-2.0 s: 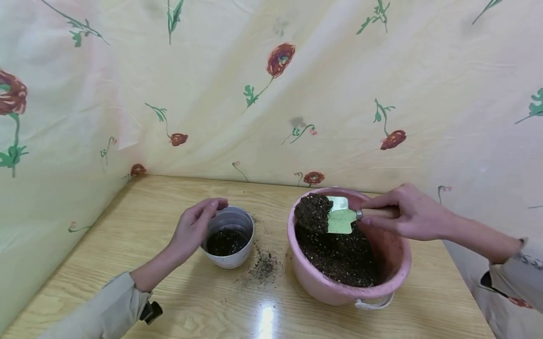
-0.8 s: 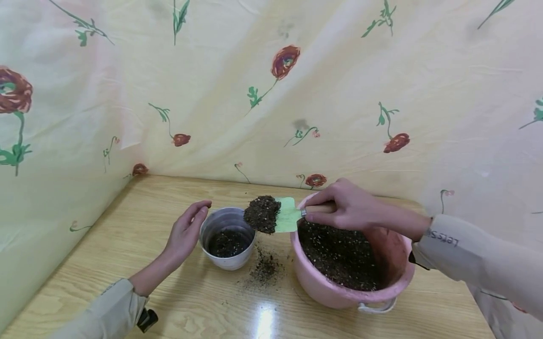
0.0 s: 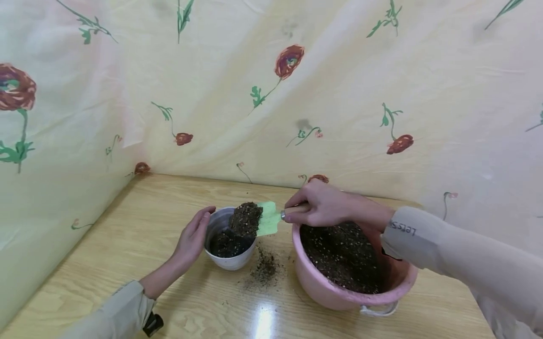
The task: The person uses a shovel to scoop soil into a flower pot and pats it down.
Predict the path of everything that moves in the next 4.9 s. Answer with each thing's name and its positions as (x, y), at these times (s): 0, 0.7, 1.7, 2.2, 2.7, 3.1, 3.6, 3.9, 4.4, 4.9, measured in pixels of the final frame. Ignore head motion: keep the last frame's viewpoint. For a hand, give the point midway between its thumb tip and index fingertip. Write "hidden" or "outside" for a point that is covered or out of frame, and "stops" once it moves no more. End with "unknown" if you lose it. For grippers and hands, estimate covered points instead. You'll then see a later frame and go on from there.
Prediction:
green trowel with wooden handle: (269, 218) (260, 225) (256, 226) (261, 222) (272, 215) (286, 214) (319, 207) (338, 212) (364, 225) (375, 245)
left hand: (220, 211) (221, 212) (221, 212) (221, 212) (218, 208) (219, 202) (227, 196) (229, 195) (237, 188) (254, 187)
right hand: (297, 222) (290, 226) (288, 221) (292, 213) (306, 209) (325, 210) (355, 211) (371, 216) (405, 235) (418, 254)

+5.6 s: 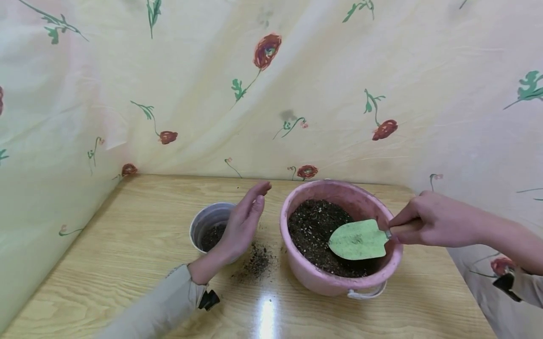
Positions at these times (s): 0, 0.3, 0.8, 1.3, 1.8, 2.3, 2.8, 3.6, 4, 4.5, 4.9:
green trowel with wooden handle: (368, 238) (371, 241) (365, 254) (349, 258) (338, 255) (327, 243) (327, 239) (331, 234) (330, 234) (342, 230) (344, 220)
left hand: (275, 189) (291, 194) (303, 201) (299, 200) (298, 200) (298, 199) (300, 201) (299, 200) (298, 200) (297, 200) (285, 199)
right hand: (411, 243) (414, 243) (406, 253) (384, 260) (365, 261) (350, 248) (346, 244) (350, 237) (349, 238) (363, 236) (366, 227)

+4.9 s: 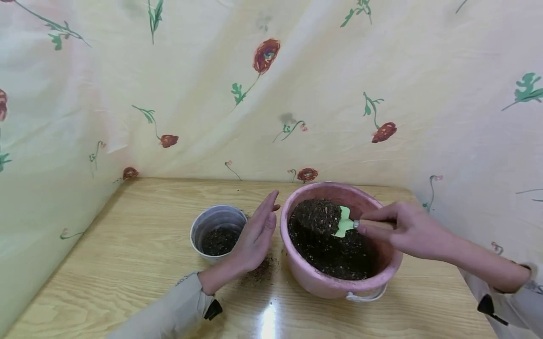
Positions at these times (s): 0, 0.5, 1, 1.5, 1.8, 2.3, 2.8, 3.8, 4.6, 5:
green trowel with wooden handle: (344, 222) (338, 209) (342, 203) (344, 199) (337, 196) (320, 192) (298, 197) (257, 199) (242, 207) (240, 210)
left hand: (285, 201) (274, 202) (267, 201) (259, 198) (253, 199) (243, 198) (229, 201) (207, 203) (204, 206) (204, 208)
right hand: (366, 229) (361, 215) (365, 209) (365, 204) (358, 200) (340, 196) (316, 199) (275, 203) (260, 211) (257, 212)

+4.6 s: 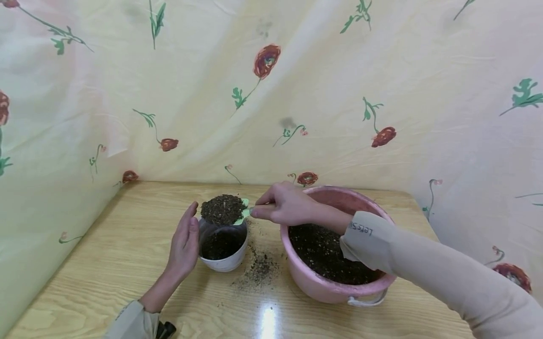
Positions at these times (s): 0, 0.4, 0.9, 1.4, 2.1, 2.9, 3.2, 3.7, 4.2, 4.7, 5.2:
green trowel with wooden handle: (243, 211) (240, 214) (240, 220) (239, 225) (239, 224) (250, 208) (264, 202) (293, 198) (333, 196) (360, 205) (363, 219)
left hand: (204, 210) (204, 212) (205, 213) (206, 214) (206, 213) (210, 200) (218, 197) (231, 193) (245, 192) (259, 192) (281, 194)
right hand: (261, 215) (257, 216) (264, 224) (268, 224) (270, 221) (283, 212) (299, 207) (322, 201) (365, 199) (392, 209) (392, 223)

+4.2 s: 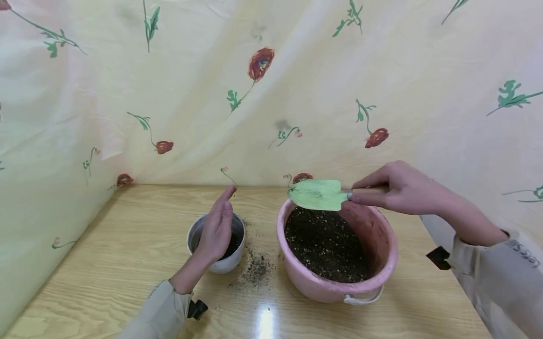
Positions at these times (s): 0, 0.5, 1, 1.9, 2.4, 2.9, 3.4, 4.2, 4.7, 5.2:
green trowel with wooden handle: (327, 196) (354, 204) (357, 218) (347, 228) (340, 229) (329, 230) (321, 238) (328, 233) (337, 227) (340, 225)
left hand: (241, 193) (254, 193) (276, 195) (299, 204) unknown
right hand: (359, 198) (385, 207) (385, 222) (386, 229) (372, 232) (351, 233) (345, 240) (351, 234) (362, 228) (366, 226)

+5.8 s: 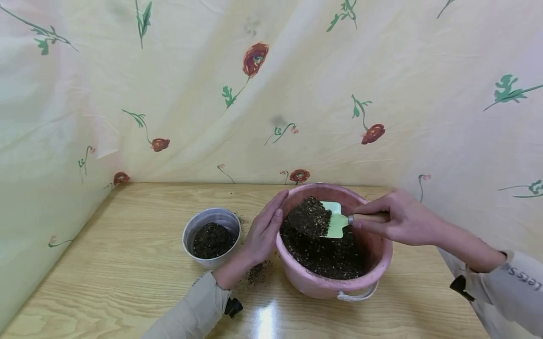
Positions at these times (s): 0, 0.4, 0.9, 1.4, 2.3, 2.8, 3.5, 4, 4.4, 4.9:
green trowel with wooden handle: (336, 220) (326, 217) (309, 211) (285, 208) (270, 206) (258, 205) (237, 207) (233, 211) (230, 218) (229, 224)
left hand: (292, 200) (273, 198) (250, 195) (230, 195) (214, 200) (209, 201) (201, 204) stops
right hand: (361, 222) (351, 219) (334, 215) (308, 209) (294, 207) (284, 209) (260, 211) (261, 214) (260, 221) (258, 221)

